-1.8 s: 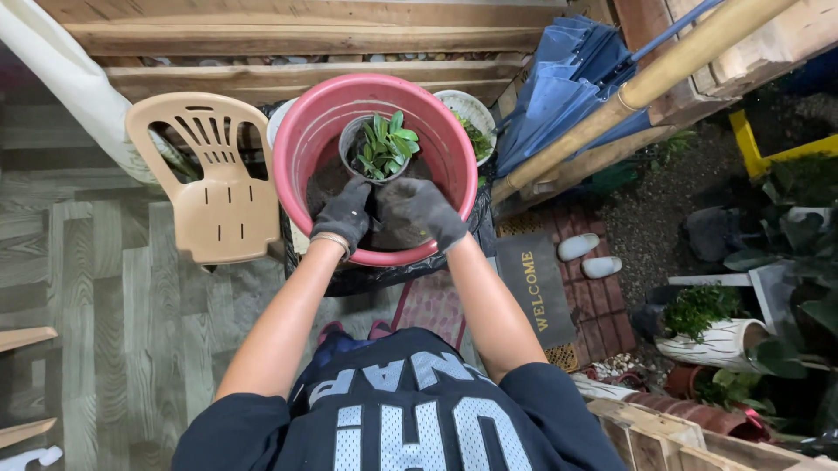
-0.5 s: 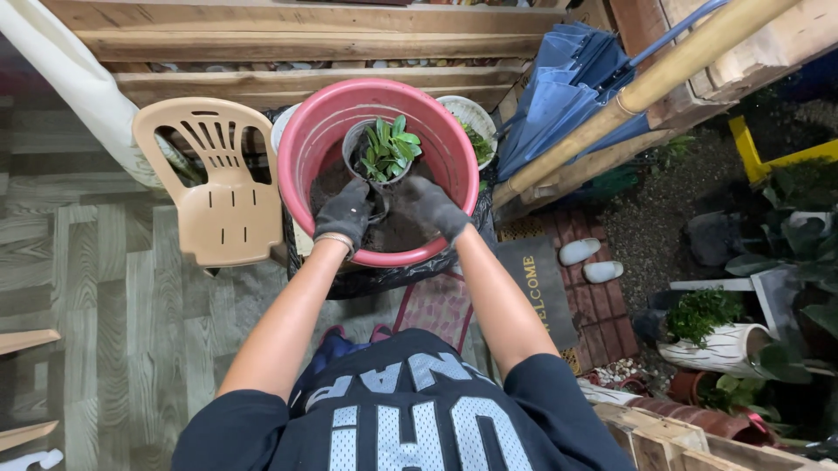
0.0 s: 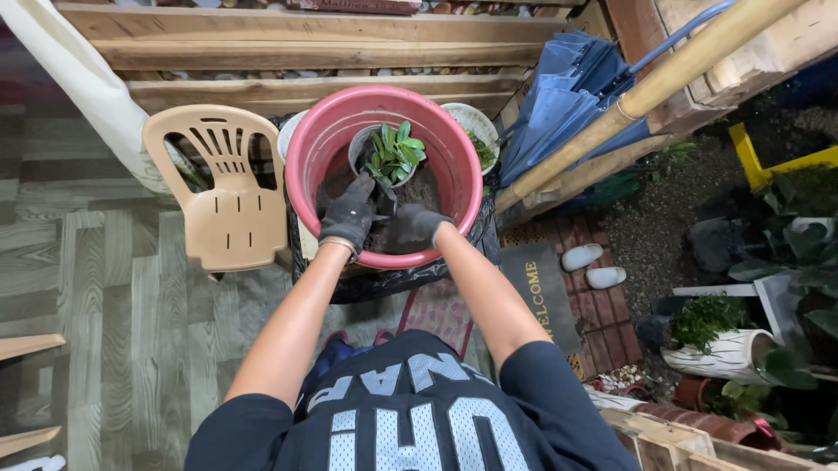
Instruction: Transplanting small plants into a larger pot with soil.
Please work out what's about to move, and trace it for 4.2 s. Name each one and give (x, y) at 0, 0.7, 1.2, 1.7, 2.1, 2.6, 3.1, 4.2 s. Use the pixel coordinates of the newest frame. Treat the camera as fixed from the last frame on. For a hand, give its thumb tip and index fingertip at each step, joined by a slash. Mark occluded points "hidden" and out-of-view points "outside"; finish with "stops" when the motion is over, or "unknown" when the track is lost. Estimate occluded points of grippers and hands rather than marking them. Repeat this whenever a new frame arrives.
small black plastic seedling bag: (381, 201) (381, 205) (376, 206) (374, 203) (375, 204) (374, 213) (379, 212) (386, 218)
left hand: (365, 201)/(373, 180) (368, 209)/(374, 182) (366, 210)/(377, 189) (356, 201)/(363, 173) (364, 208)/(370, 188) (368, 222)/(374, 197) (373, 221)/(379, 189) (377, 224)/(380, 213)
right hand: (399, 237)/(396, 226) (384, 194)/(391, 181) (387, 193)/(384, 188) (386, 217)/(388, 212) (374, 242)/(369, 241) (382, 201)/(375, 193) (389, 205)/(395, 197) (410, 233)/(411, 224)

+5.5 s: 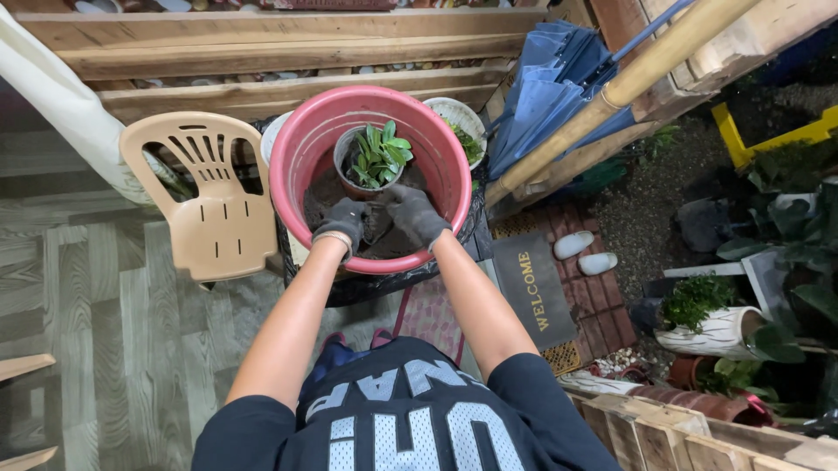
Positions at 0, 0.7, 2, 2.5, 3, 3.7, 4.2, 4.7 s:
left hand: (362, 213)/(366, 209) (359, 214)/(359, 215) (351, 208)/(347, 210) (357, 204)/(353, 204) stops
right hand: (387, 204)/(383, 198) (396, 243)/(391, 241) (380, 200)/(380, 188) (375, 246)/(371, 239) (385, 204)/(381, 202) (392, 195)/(399, 187) (388, 205)/(399, 201) (388, 203)/(391, 196)

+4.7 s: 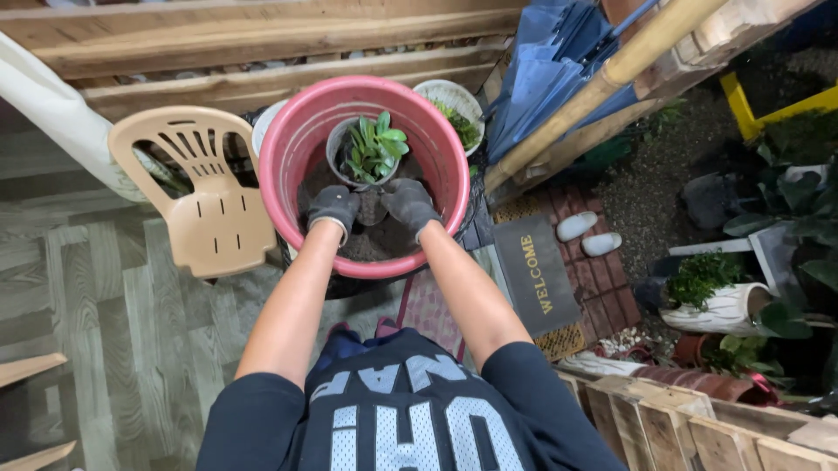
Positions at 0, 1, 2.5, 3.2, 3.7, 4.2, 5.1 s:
small black plastic seedling bag: (369, 208) (379, 190) (354, 202) (346, 199) (350, 204) (337, 196) (359, 207)
left hand: (355, 196)/(348, 200) (356, 164)/(361, 166) (325, 184)/(359, 184) (314, 183)/(350, 178) (315, 184)/(348, 178) (312, 185)/(342, 179) (337, 185)/(364, 181)
right hand: (382, 197)/(385, 190) (387, 221)/(388, 163) (360, 220)/(357, 196) (370, 213)/(370, 204) (369, 186)/(375, 180) (358, 207)/(357, 200) (364, 193)/(368, 173)

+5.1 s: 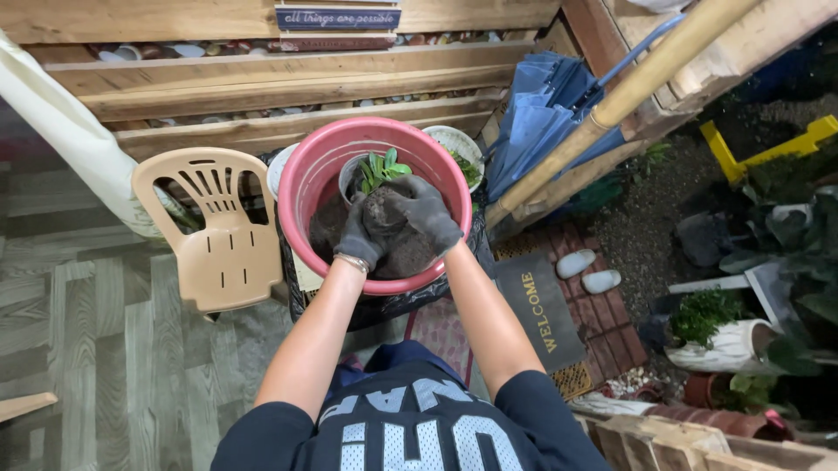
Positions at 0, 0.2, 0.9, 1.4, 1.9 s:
small black plastic seedling bag: (381, 213) (383, 210) (347, 212) (350, 207) (357, 199)
left hand: (360, 194)/(384, 191) (355, 193)/(382, 190) (313, 212)/(337, 190) (317, 206)/(340, 187) (326, 196)/(348, 178)
right hand: (388, 199)/(391, 181) (398, 196)/(396, 186) (412, 170)/(418, 166) (403, 166)/(403, 163) (403, 160)/(404, 156)

